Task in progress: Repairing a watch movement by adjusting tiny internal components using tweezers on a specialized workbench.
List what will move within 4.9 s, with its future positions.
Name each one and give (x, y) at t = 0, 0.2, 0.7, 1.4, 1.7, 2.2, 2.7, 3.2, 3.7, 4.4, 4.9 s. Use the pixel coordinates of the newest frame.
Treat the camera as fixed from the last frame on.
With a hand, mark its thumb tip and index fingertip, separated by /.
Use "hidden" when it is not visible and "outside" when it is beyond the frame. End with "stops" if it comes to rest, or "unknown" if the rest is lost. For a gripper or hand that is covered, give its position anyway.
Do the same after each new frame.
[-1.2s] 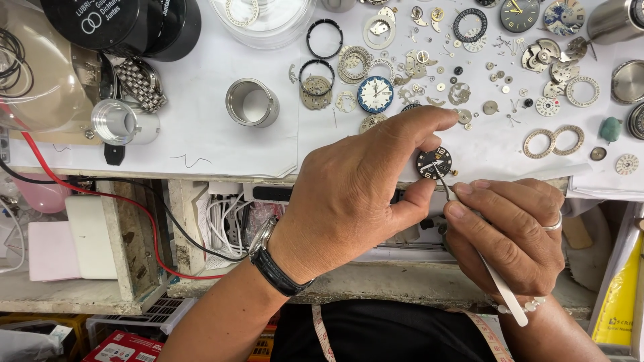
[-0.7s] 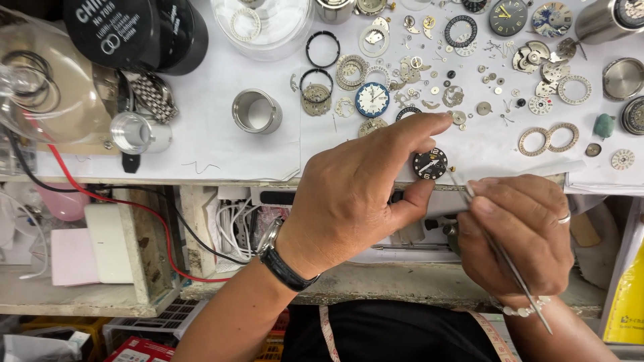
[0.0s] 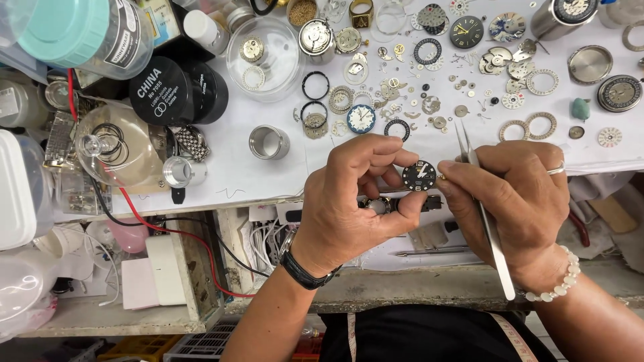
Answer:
black-dial watch movement: (419, 176) (418, 176) (416, 175) (410, 173) (412, 174) (418, 162) stops
steel tweezers: (486, 211) (487, 210) (485, 209) (480, 208) (482, 208) (497, 245) (487, 252) (485, 236) (483, 235) stops
left hand: (419, 193)/(390, 148) (420, 192)/(390, 147) (418, 196)/(386, 138) (409, 191)/(387, 129) (415, 194)/(389, 131) (425, 177)/(403, 138) (422, 176)/(405, 128) (424, 177)/(410, 132) (423, 176)/(412, 136) (419, 166)/(425, 155) (419, 175)/(415, 132)
right hand: (445, 175)/(447, 167) (446, 174)/(451, 168) (446, 175)/(450, 168) (437, 172)/(446, 168) (440, 173)/(449, 169) (467, 209)/(477, 188) (449, 214)/(461, 201) (450, 201)/(453, 198) (448, 199)/(450, 196) (450, 200)/(452, 193) (445, 208)/(451, 199)

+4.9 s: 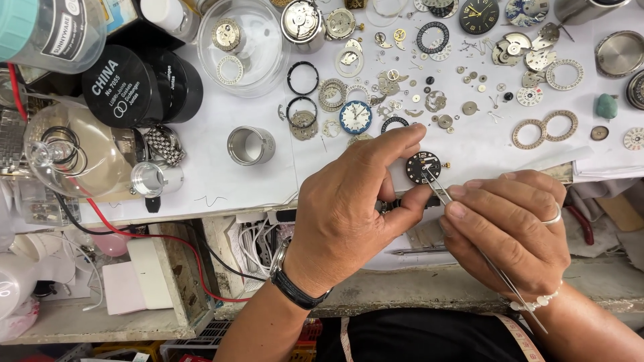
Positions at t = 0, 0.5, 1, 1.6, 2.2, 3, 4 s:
steel tweezers: (486, 252) (481, 249) (479, 247) (478, 248) (475, 247) (477, 249) (502, 259)
left hand: (419, 180)/(417, 136) (422, 177)/(416, 148) (425, 188)/(436, 176) (427, 191)/(433, 179) (426, 191)/(434, 179) (429, 188)/(433, 179) (431, 185)/(413, 164)
right hand: (448, 218)/(455, 209) (447, 213)/(449, 205) (447, 210)/(449, 204) (446, 208)/(447, 203) (446, 208)/(446, 202) (447, 206)/(448, 202) (462, 232)/(474, 211)

